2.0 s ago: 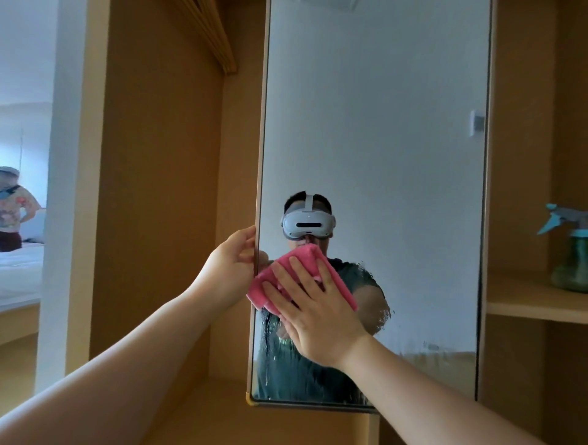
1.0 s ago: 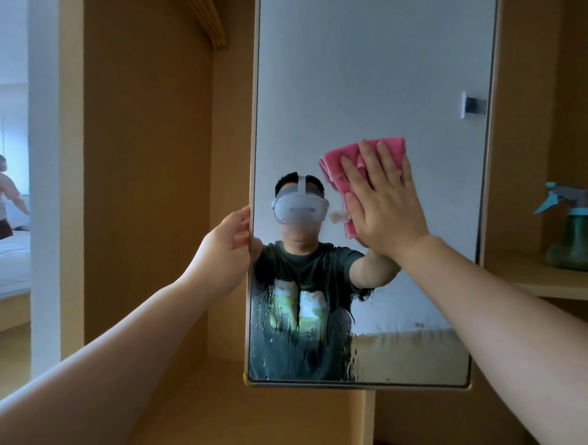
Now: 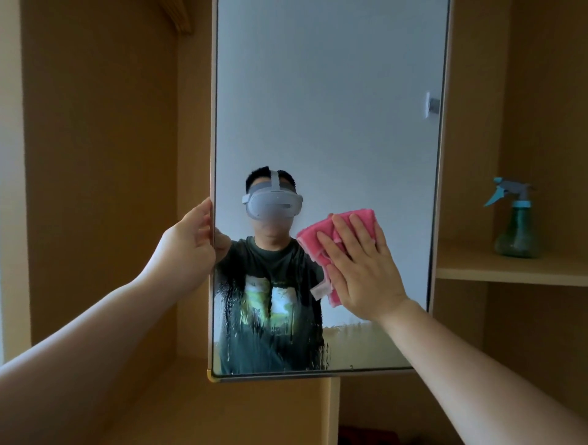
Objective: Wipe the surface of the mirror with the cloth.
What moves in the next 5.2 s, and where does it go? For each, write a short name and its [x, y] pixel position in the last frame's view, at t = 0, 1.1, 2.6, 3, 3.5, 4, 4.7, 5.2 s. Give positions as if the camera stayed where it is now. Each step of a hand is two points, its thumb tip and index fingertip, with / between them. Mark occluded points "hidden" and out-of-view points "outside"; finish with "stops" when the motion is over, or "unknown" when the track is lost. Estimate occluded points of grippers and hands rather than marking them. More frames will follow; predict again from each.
pink cleaning cloth: [338, 243] [392, 258] [398, 317] [391, 298] [369, 236] [338, 323] [304, 258] [280, 302]
left hand: [203, 245]/[225, 208] [208, 247]/[232, 204] [208, 256]/[233, 203] [207, 258]/[226, 224] [209, 259]/[225, 216] [203, 260]/[230, 213] [204, 267]/[225, 211] [203, 267]/[224, 215]
right hand: [327, 263]/[321, 226] [374, 264]/[384, 229] [378, 328]/[382, 296] [369, 309]/[374, 274] [351, 247]/[356, 212] [318, 348]/[322, 308] [282, 278]/[283, 239] [258, 334]/[259, 292]

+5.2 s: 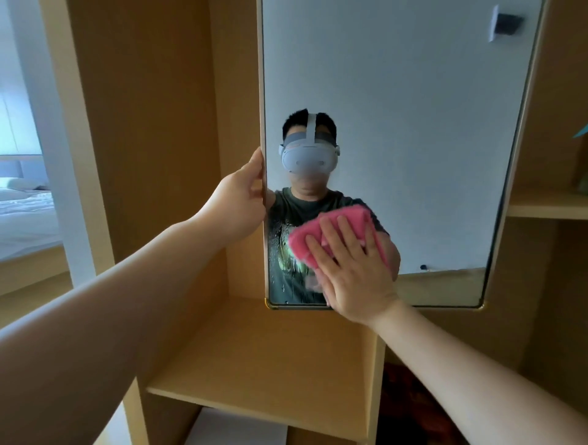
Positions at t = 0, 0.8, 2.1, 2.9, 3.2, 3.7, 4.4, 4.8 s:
pink cleaning cloth: [333, 238] [303, 211] [353, 279] [446, 286] [449, 292] [446, 131] outside outside
left hand: [258, 202]/[276, 149] [261, 213]/[265, 145] [268, 211]/[269, 150] [267, 219]/[266, 170] [273, 199]/[276, 141] [426, 126]/[429, 84] outside outside
right hand: [311, 268]/[312, 228] [283, 234]/[271, 195] [342, 313]/[336, 275] [431, 317]/[436, 276] [451, 313]/[451, 285] [462, 118]/[436, 116] outside outside

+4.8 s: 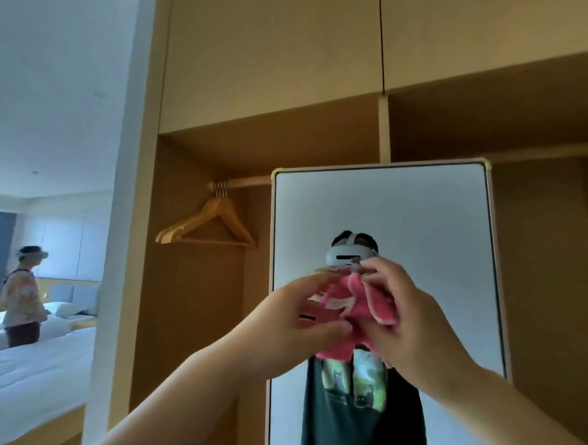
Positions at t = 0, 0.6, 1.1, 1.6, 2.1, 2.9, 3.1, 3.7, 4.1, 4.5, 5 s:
pink cleaning cloth: [347, 312] [277, 257] [302, 140] [288, 178] [301, 170] [332, 170] [332, 171] [365, 166] [402, 162] [441, 159] [461, 157]
left hand: [351, 323]/[358, 282] [271, 242]/[277, 218] [255, 226]/[261, 210] [267, 240]/[278, 217] [268, 239]/[275, 211] [249, 230]/[259, 213] unknown
right hand: [345, 314]/[348, 273] [280, 274]/[282, 247] [309, 136]/[306, 131] [276, 189]/[279, 185] [315, 176]/[294, 171] [356, 172]/[338, 184] [359, 170]/[351, 177] [385, 168]/[372, 172] [426, 167]/[412, 176] [468, 167]/[449, 174] [478, 174]/[454, 163]

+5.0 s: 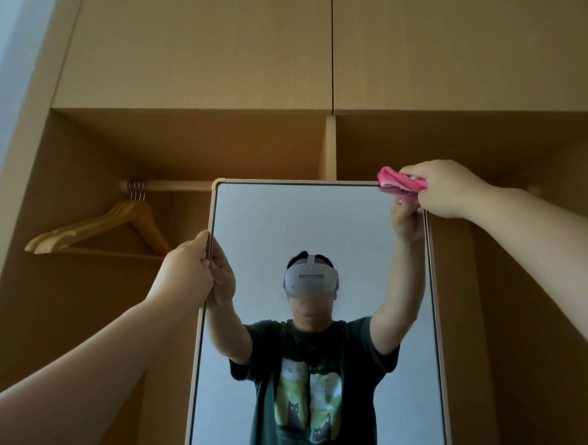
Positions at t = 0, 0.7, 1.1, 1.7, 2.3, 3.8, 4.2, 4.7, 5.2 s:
pink cleaning cloth: [401, 183] [420, 191] [430, 221] [433, 263] [435, 312] [447, 422] outside outside outside
right hand: [414, 200]/[395, 188] [427, 217]/[419, 183] [424, 253]/[425, 210] [427, 296]/[429, 251] [424, 339]/[429, 289] outside/[442, 394] outside/[448, 428] outside outside

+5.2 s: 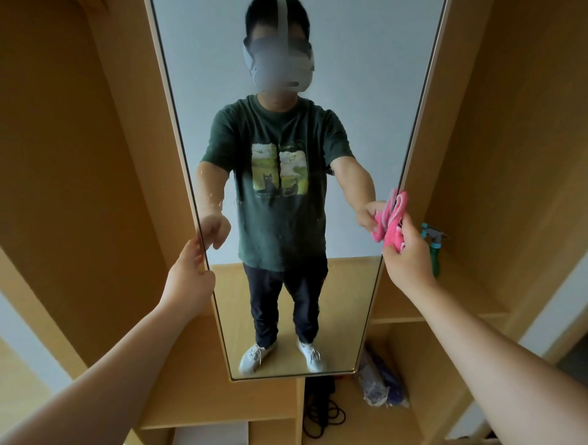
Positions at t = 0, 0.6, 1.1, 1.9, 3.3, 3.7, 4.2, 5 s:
pink cleaning cloth: [395, 220] [389, 250] [383, 276] [377, 301] [367, 343] [362, 356] [364, 364] [294, 260]
left hand: [203, 275]/[206, 238] [208, 295]/[204, 265] [218, 321]/[215, 291] [221, 363]/[226, 333] [222, 372]/[218, 333] [220, 373]/[220, 334] [218, 371]/[220, 333] [320, 271]/[316, 274]
right hand: [387, 240]/[397, 204] [381, 268]/[388, 233] [377, 292]/[379, 260] [373, 318]/[369, 296] [364, 357]/[361, 336] [363, 373]/[361, 347] [364, 381]/[361, 354] [296, 291]/[308, 242]

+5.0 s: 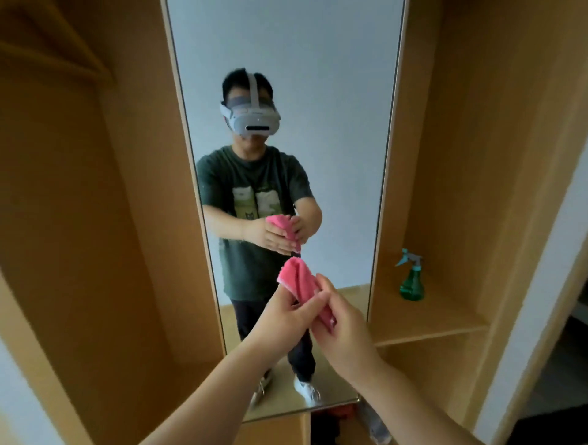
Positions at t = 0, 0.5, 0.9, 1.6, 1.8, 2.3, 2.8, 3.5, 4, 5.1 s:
pink cleaning cloth: [301, 285] [210, 194] [138, 45] outside outside outside [157, 27] [172, 83] [180, 121] [187, 170]
left hand: [325, 292]/[322, 296] [213, 186]/[203, 171] [132, 41]/[139, 29] outside outside unknown
right hand: [305, 313]/[312, 269] [267, 234]/[267, 180] [272, 106]/[258, 64] [320, 72]/[308, 41] [384, 51]/[386, 18] [381, 63]/[388, 61] [382, 76]/[391, 93] [400, 108]/[384, 123] [393, 140]/[375, 166] [388, 170]/[380, 190]

